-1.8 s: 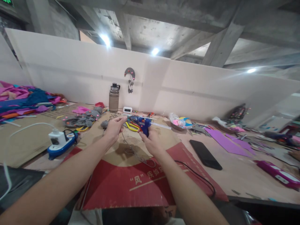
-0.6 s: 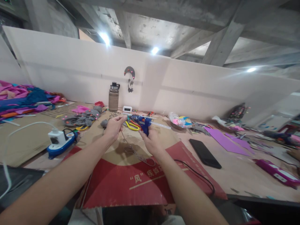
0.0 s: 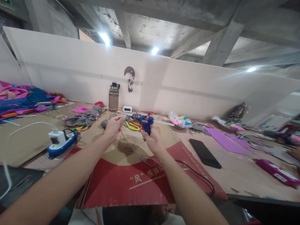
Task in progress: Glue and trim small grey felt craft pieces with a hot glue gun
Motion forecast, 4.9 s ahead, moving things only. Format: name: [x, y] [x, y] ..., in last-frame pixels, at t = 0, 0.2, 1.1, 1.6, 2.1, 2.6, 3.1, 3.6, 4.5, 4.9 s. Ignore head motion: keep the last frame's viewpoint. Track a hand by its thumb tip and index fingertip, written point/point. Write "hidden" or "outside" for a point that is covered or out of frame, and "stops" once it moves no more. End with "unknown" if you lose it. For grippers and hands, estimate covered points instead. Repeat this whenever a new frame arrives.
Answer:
blue hot glue gun: [146, 123] [151, 121] [156, 134] stops
small teal and grey craft piece on string: [127, 117] [125, 116] [126, 119] [129, 119] [131, 120] [131, 121] stops
left hand: [127, 117]/[127, 118] [124, 115]/[125, 116] [126, 116]/[128, 115] [130, 117]/[130, 118] [131, 118]/[132, 118] [132, 119]/[132, 120] [133, 120]/[134, 122] [133, 121]/[134, 121] [133, 123]/[133, 124] [134, 123]/[133, 123]
right hand: [142, 129]/[142, 127] [147, 126]/[148, 125] [126, 122]/[133, 118] [132, 121]/[132, 122] [134, 121]/[134, 124] [134, 121]/[135, 125] [135, 121]/[134, 120] [136, 122]/[135, 123] stops

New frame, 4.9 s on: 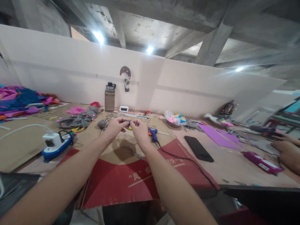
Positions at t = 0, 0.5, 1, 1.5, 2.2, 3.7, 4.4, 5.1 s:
small teal and grey craft piece on string: [129, 123] [129, 122] [129, 121] [131, 119] [136, 118] [136, 117] [138, 116] [139, 117]
left hand: [131, 122]/[130, 123] [130, 122]/[130, 122] [130, 122]/[130, 122] [129, 120]/[128, 120] [126, 121]/[124, 121] [128, 123]/[125, 123] [127, 120]/[126, 120] [127, 120]/[127, 121]
right hand: [131, 122]/[130, 123] [131, 122]/[129, 123] [131, 121]/[129, 123] [134, 119]/[132, 120] [139, 118]/[137, 119] [141, 117]/[138, 118] stops

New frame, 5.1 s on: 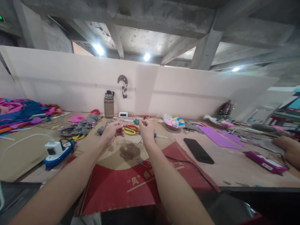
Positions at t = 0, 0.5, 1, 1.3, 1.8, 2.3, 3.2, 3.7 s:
small teal and grey craft piece on string: [137, 122] [135, 123] [131, 127] [130, 129] [126, 129] stops
right hand: [140, 121]/[138, 122] [138, 122]/[136, 124] [134, 126]/[133, 127] [131, 127]/[130, 129] [128, 128]/[127, 128] [129, 127]/[128, 127] [131, 127]/[129, 132] [128, 128]/[126, 133]

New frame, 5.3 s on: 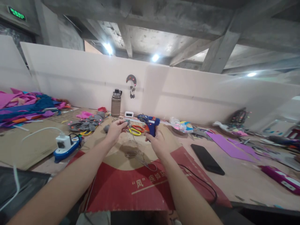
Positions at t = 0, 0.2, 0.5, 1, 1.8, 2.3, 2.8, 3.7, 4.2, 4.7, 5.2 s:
blue hot glue gun: [151, 123] [148, 125] [146, 125] [145, 126] [144, 126] [144, 126] [151, 131] [162, 138] stops
small teal and grey craft piece on string: [128, 122] [129, 123] [129, 124] [130, 124] [130, 124] [130, 124] [129, 123] [131, 125] [133, 125] [134, 127] [134, 129]
left hand: [129, 123]/[127, 123] [130, 123]/[128, 123] [130, 123]/[129, 124] [131, 124]/[129, 124] [131, 124]/[130, 124] [131, 124]/[130, 125] [130, 123]/[129, 122] [130, 124]/[131, 124] [133, 125]/[133, 126] [134, 127]/[135, 128] [134, 129]/[134, 129]

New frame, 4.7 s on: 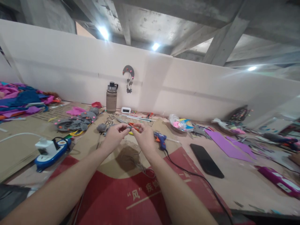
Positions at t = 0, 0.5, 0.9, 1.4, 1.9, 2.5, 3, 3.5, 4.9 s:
small teal and grey craft piece on string: [130, 128] [130, 130] [130, 131] [139, 127] [140, 127] [144, 125] [141, 128] [139, 127] [137, 130]
left hand: [130, 129]/[131, 129] [130, 130]/[131, 131] [130, 131]/[130, 131] [125, 126]/[124, 131] [130, 127]/[128, 127] [135, 122]/[134, 122] [140, 127]/[140, 127] [138, 127]/[137, 127] [139, 131]/[138, 128]
right hand: [133, 128]/[133, 127] [133, 131]/[132, 131] [132, 131]/[131, 132] [142, 126]/[142, 129] [144, 127]/[143, 129] [146, 125]/[146, 127] [144, 129]/[144, 130] [142, 127]/[141, 128] [142, 130]/[140, 132]

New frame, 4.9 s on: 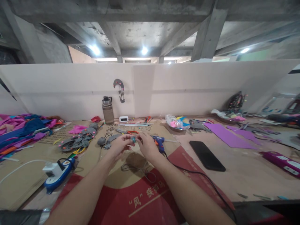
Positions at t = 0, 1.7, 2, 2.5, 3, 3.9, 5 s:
blue hot glue gun: [159, 142] hidden [139, 132] [138, 133] [137, 134] [142, 131] [157, 142]
small teal and grey craft piece on string: [133, 139] [121, 131] [122, 131] [122, 131] [122, 131] [120, 131] [127, 134]
left hand: [135, 140]/[134, 137] [122, 132]/[119, 133] [123, 132]/[120, 133] [124, 132]/[121, 133] [124, 132]/[121, 133] [121, 132]/[118, 132] [129, 135]/[125, 135]

